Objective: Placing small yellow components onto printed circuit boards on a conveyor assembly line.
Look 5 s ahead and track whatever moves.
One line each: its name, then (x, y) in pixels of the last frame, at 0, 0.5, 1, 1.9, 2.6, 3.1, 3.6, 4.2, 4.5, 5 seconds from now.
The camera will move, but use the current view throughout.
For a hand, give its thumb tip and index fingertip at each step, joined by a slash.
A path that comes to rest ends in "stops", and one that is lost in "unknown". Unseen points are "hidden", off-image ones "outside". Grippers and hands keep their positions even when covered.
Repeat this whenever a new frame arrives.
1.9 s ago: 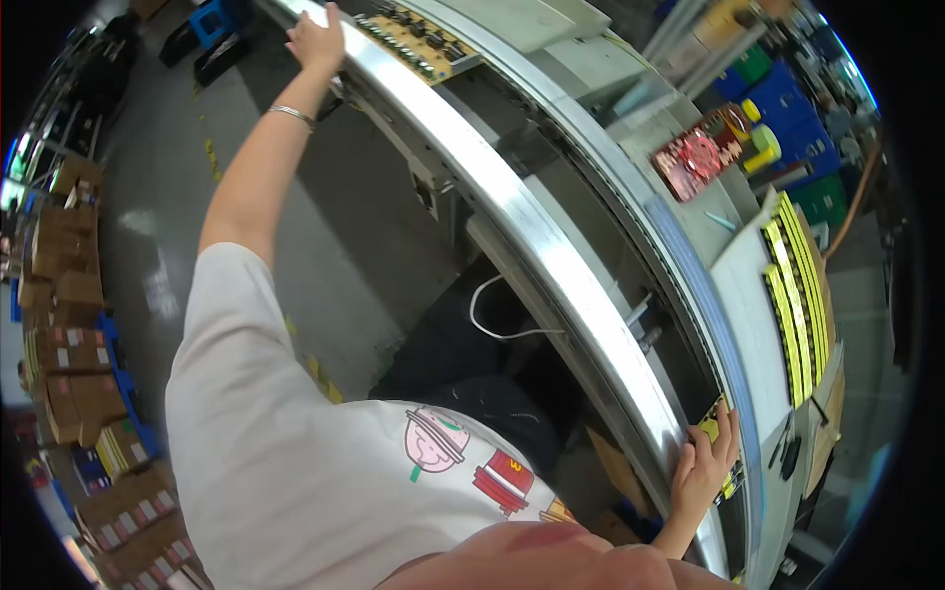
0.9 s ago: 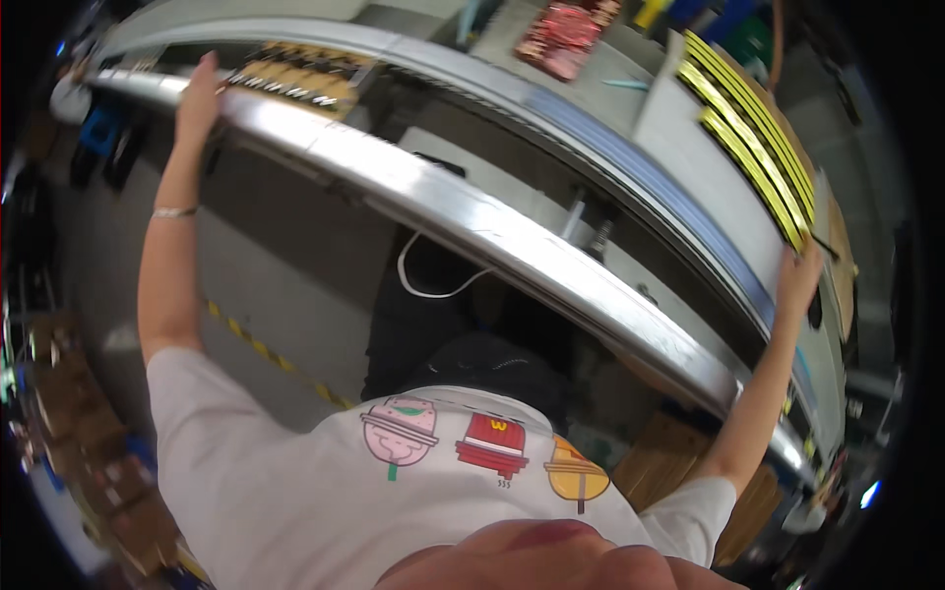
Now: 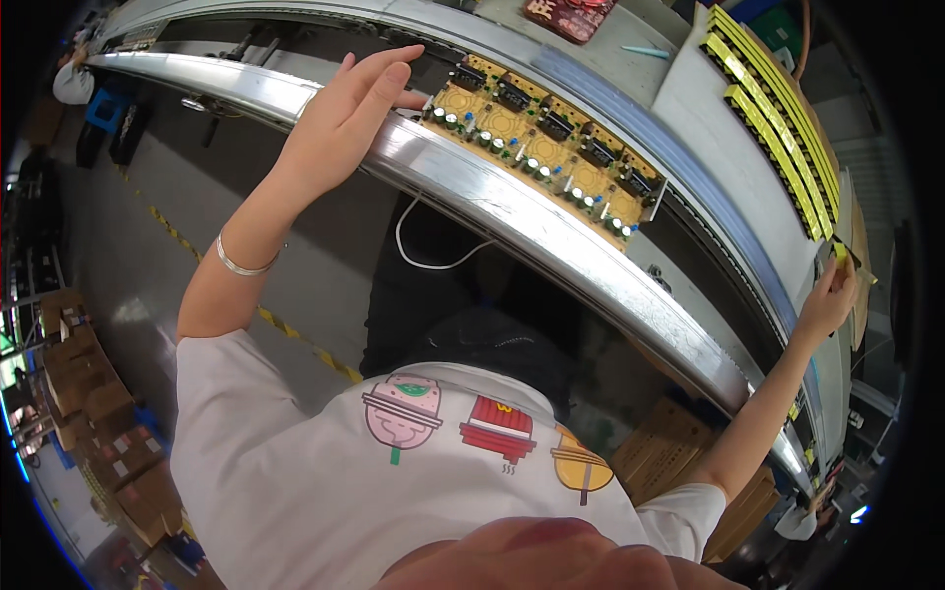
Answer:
tan circuit board panel: (543, 145) (608, 199) stops
small yellow transformer: (840, 254) (680, 218) (665, 233) (695, 267) stops
small yellow transformer: hidden hidden hidden (822, 231) (686, 232) (661, 237) (674, 248) stops
small yellow transformer: hidden hidden hidden hidden hidden hidden hidden (807, 227) (767, 221) (663, 238)
left hand: (399, 73)/(421, 59) (674, 92)/(660, 41) (753, 89)/(736, 54) (665, 90)/(650, 85) (653, 89)/(637, 69) (720, 103)/(702, 83) (720, 76)/(697, 74) (663, 94)/(642, 106) (651, 105)/(631, 119) (649, 108)/(634, 132)
right hand: (830, 259)/(840, 253) (683, 239)/(692, 208) (666, 255)/(671, 232) (802, 238)/(819, 227) (692, 258)/(701, 224) (671, 256)/(674, 233) (749, 232)/(754, 210) (802, 238)/(814, 231) (767, 243)/(783, 222) (671, 261)/(676, 237)

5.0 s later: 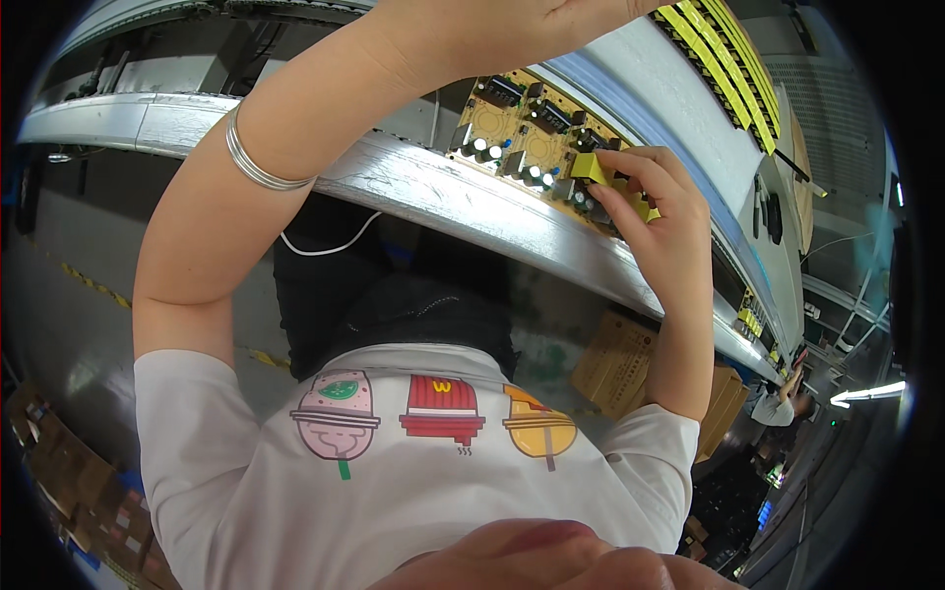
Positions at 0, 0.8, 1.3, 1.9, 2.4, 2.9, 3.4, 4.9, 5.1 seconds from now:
small yellow transformer: (589, 167) (654, 221) stops
small yellow transformer: hidden (742, 119) (701, 136) (595, 166) (619, 195) stops
small yellow transformer: hidden hidden hidden hidden hidden (736, 103) (732, 121) (622, 194) (622, 194)
left hand: (554, 17)/(538, 47) (590, 10)/(556, 7) (605, 14)/(572, 10) (587, 29)/(562, 46) (579, 28)/outside (620, 16)/(590, 12) (605, 14)/outside outside outside
right hand: (601, 190)/(603, 161) (732, 124)/(745, 113) (695, 161)/(710, 133) (604, 190)/(606, 162) (632, 190)/(630, 160) (725, 113)/(739, 94) (728, 142)/(742, 126) (791, 264)/(793, 239) (758, 278)/(735, 255)

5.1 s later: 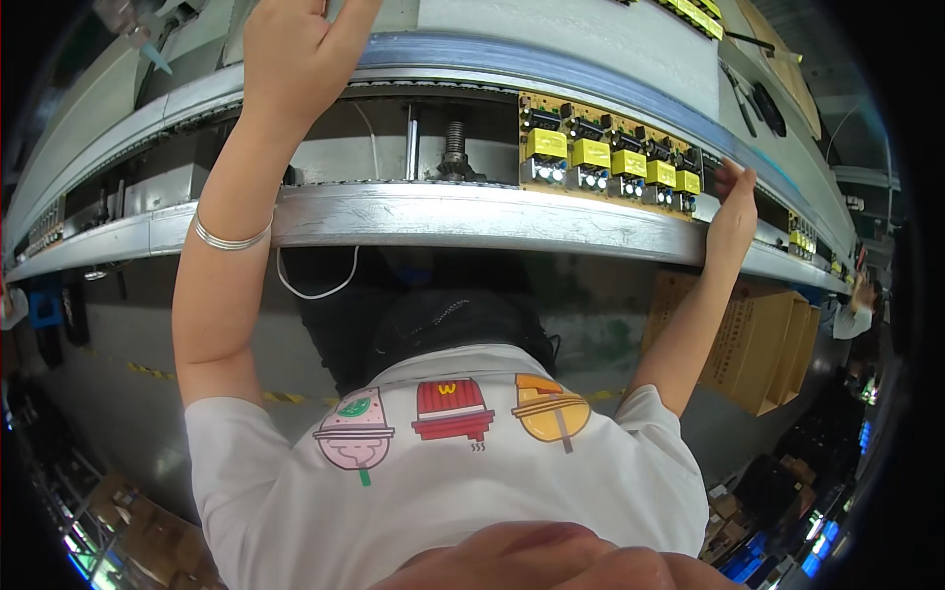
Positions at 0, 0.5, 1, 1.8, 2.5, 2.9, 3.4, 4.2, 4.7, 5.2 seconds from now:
tan circuit board panel: (610, 156) (627, 159) (628, 145) (278, 145) (153, 192) (160, 190) stops
left hand: outside/(362, 3) outside outside (527, 318)/(526, 320) (510, 285)/(511, 287) (472, 234)/(480, 236) stops
right hand: (763, 178)/(735, 164) (726, 181)/(715, 182) (730, 155)/(711, 164) (413, 133)/(422, 123) (276, 166)/(296, 138) (279, 207)/(290, 162) (281, 199)/(303, 163) (281, 199)/(302, 162) unknown

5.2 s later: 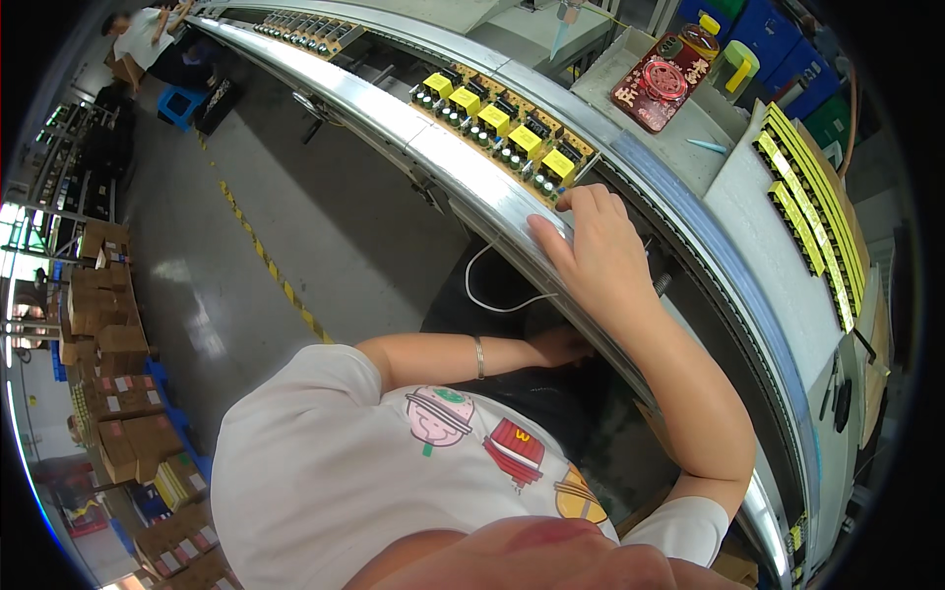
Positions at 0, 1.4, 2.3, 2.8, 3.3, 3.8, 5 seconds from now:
left hand: (586, 353)/(588, 355) (588, 350)/(588, 354) (589, 351)/(589, 352) (590, 352)/(592, 353) (518, 214)/(532, 207) (557, 206)/(553, 210) (274, 70)/(272, 67)
right hand: (542, 220)/(569, 208) (537, 225)/(579, 216) (540, 224)/(571, 208) (547, 215)/(564, 201) (501, 295)/(522, 279) (509, 352)/(521, 346) (538, 311)/(539, 296)

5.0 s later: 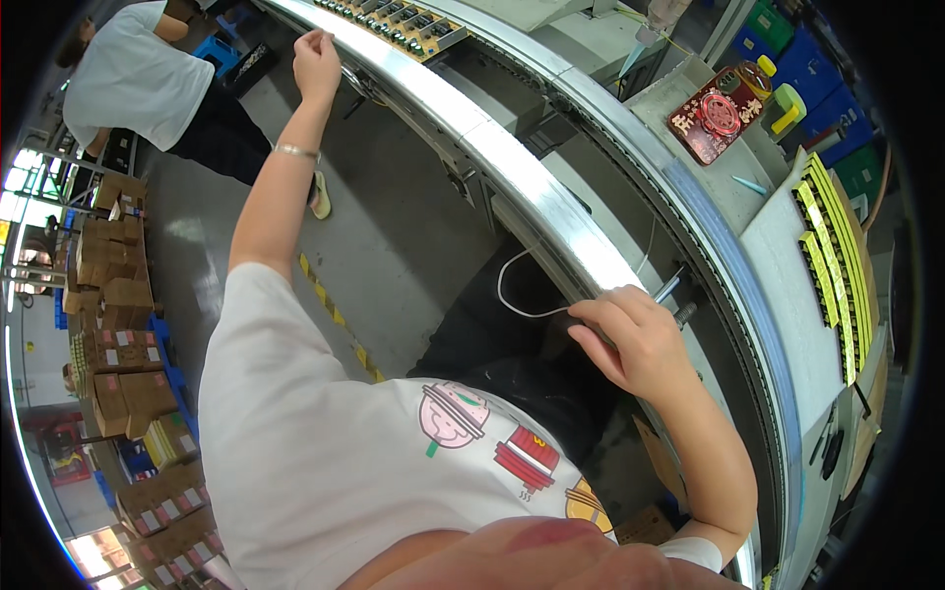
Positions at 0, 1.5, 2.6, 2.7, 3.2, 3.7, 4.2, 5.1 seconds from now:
tan circuit board panel: (402, 25) (447, 44) (551, 128) stops
small yellow transformer: hidden hidden (823, 178) (794, 127) (560, 105) stops
small yellow transformer: hidden hidden hidden hidden hidden hidden (795, 152) (569, 121)
left hand: (324, 38)/(321, 34) (368, 29)/(364, 19) (422, 35)/(440, 15) (449, 18)/(468, 3) (681, 38)/(700, 29) (627, 40)/(645, 34) (621, 46)/(635, 43) (627, 27)/(646, 21)
right hand: (574, 325)/(578, 311) (594, 323)/(595, 305) (819, 210)/(836, 203) (797, 171)/(814, 162) (603, 164)/(612, 148) (612, 169)/(614, 147) (785, 163)/(800, 152) (576, 140)/(589, 129)

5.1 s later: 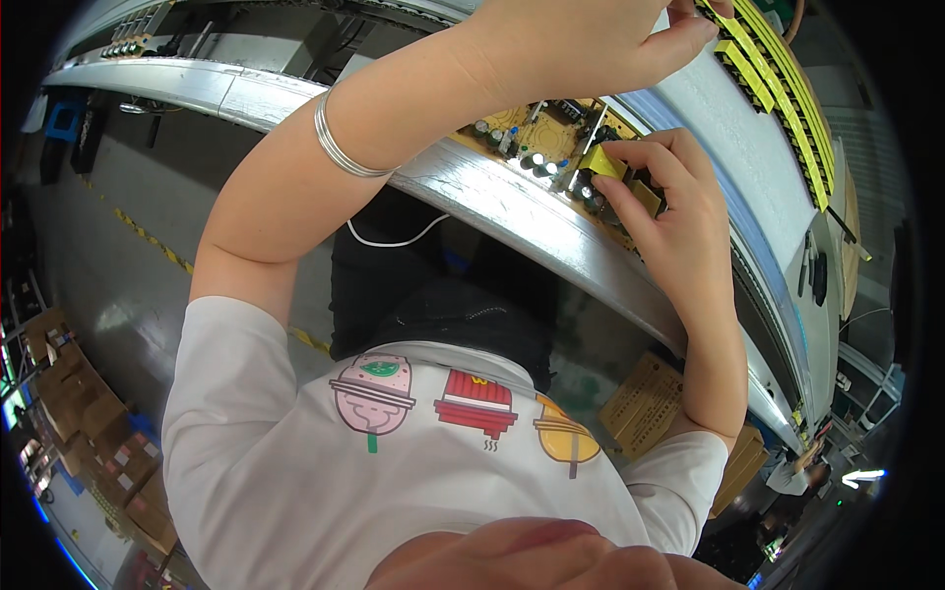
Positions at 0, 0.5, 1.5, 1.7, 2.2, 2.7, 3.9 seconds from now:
small yellow transformer: hidden hidden (596, 150) (591, 161) (600, 166) (616, 181) (616, 181)
small yellow transformer: hidden hidden hidden hidden hidden (740, 80) (605, 168)
left hand: (694, 57)/(711, 46) (645, 49)/(658, 41) (653, 40)/(666, 31) (655, 38)/(671, 28) (642, 44)/(655, 34) (637, 45)/(645, 37) (645, 45)/(652, 37)
right hand: (610, 182)/(619, 161) (719, 116)/(729, 90) (602, 175)/(611, 148) (595, 181)/(607, 157) (608, 184)/(615, 167) (731, 93)/(739, 75) (618, 188)/(619, 169)

